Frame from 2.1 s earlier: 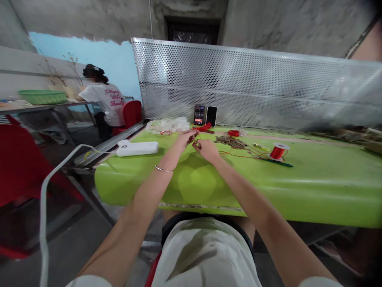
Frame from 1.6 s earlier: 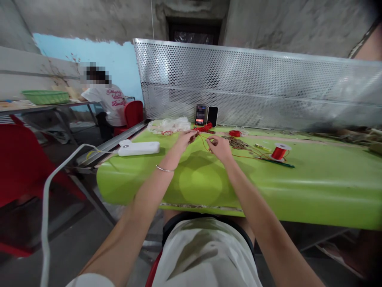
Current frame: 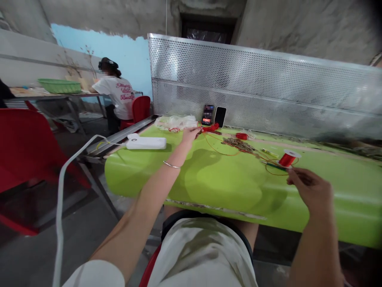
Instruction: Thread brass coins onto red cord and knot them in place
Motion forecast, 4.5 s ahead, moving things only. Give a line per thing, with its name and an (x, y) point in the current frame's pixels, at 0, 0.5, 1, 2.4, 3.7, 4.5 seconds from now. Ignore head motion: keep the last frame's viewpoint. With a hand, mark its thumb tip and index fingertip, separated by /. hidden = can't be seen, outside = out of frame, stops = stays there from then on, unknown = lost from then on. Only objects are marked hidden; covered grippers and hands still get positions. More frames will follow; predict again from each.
red cord with brass coin: (230, 148) (227, 148) (227, 156) (218, 155) stops
left hand: (201, 129)/(202, 131) (204, 131)/(204, 133) (206, 134)/(207, 136) (209, 139)/(210, 142) (212, 144)/(212, 147) (213, 142)/(213, 145)
right hand: (284, 171)/(288, 171) (317, 164)/(318, 168) (285, 142)/(287, 144) (220, 133)/(222, 131) (218, 136)/(218, 131) (214, 139)/(215, 136)

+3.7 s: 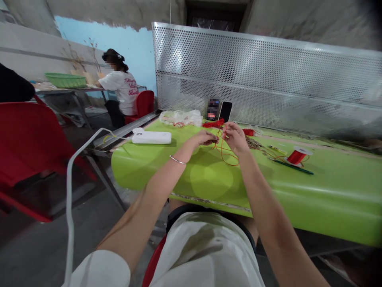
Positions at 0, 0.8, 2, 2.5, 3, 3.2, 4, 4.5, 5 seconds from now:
right hand: (225, 131)/(225, 126) (220, 134)/(221, 131) (228, 130)/(227, 134) (232, 131)/(231, 133) (234, 128)/(232, 133) (236, 129)/(235, 134) (220, 136)/(217, 135) (218, 138)/(218, 140) (226, 136)/(225, 138)

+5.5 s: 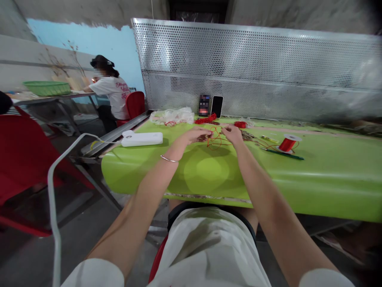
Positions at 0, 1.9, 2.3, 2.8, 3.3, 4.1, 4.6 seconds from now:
left hand: (212, 135)/(212, 137) (214, 137)/(214, 138) (213, 133)/(213, 133) (212, 129)/(213, 129) (213, 130)/(213, 131) (217, 137)/(216, 139) (209, 126)/(211, 128)
right hand: (222, 130)/(221, 133) (243, 130)/(240, 132) (242, 125)/(242, 119) (218, 130)/(211, 125) (214, 125)/(214, 128) (214, 128)/(215, 131) (204, 133)/(207, 137)

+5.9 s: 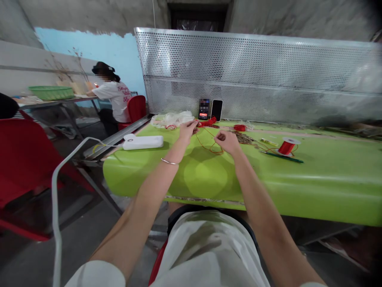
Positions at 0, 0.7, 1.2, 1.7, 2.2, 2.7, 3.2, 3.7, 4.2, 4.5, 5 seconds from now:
red cord with brass coin: (207, 140) (207, 141) (207, 140) (206, 140) (206, 141) (216, 147) (216, 147) (217, 148) stops
left hand: (197, 122)/(199, 122) (199, 122)/(201, 123) (197, 122)/(199, 123) (199, 124)/(200, 121) (199, 122)/(201, 120) (213, 133)/(215, 133) (213, 133)/(212, 132) (210, 134)/(213, 133) (212, 134)/(215, 132) (211, 135)/(215, 134) (211, 136)/(219, 131)
right hand: (216, 139)/(216, 141) (217, 143)/(217, 144) (216, 144)/(216, 145) (216, 143)/(217, 144) (216, 145)/(217, 146) (215, 131)/(211, 128) (212, 131)/(213, 132) (214, 129)/(213, 133) (214, 128)/(215, 131) (215, 129)/(215, 132) (218, 127)/(220, 129)

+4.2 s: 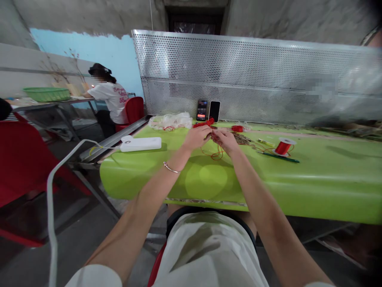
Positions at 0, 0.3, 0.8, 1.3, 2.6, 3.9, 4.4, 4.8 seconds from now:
left hand: (209, 135)/(212, 133) (209, 136)/(213, 135) (208, 137)/(217, 132) (211, 139)/(219, 140) (214, 135)/(211, 137) (212, 132)/(211, 133) (206, 128)/(205, 130) (207, 128)/(206, 129)
right hand: (211, 130)/(212, 133) (212, 130)/(213, 133) (216, 129)/(217, 131) (218, 129)/(220, 130) (212, 130)/(215, 130) (210, 136)/(211, 134) (208, 135)/(209, 139) (212, 136)/(211, 137)

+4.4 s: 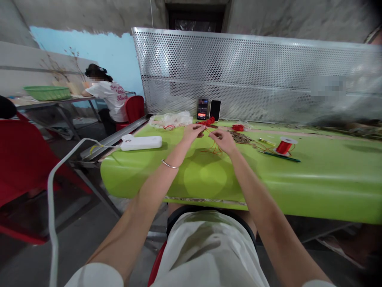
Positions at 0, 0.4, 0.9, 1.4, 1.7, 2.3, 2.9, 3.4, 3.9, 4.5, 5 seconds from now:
red cord with brass coin: (212, 145) (214, 144) (221, 139) (213, 139) (212, 142) (208, 141) (202, 150) (205, 153) stops
left hand: (207, 127)/(206, 129) (208, 127)/(207, 128) (201, 124)/(201, 128) (194, 121)/(196, 124) (197, 124)/(198, 128) (198, 125)/(199, 129) (199, 125)/(200, 128) (201, 125)/(202, 128) (202, 125)/(203, 128) (205, 128)/(206, 131) (210, 133)/(211, 133)
right hand: (209, 134)/(210, 138) (213, 135)/(212, 136) (234, 127)/(232, 131) unknown

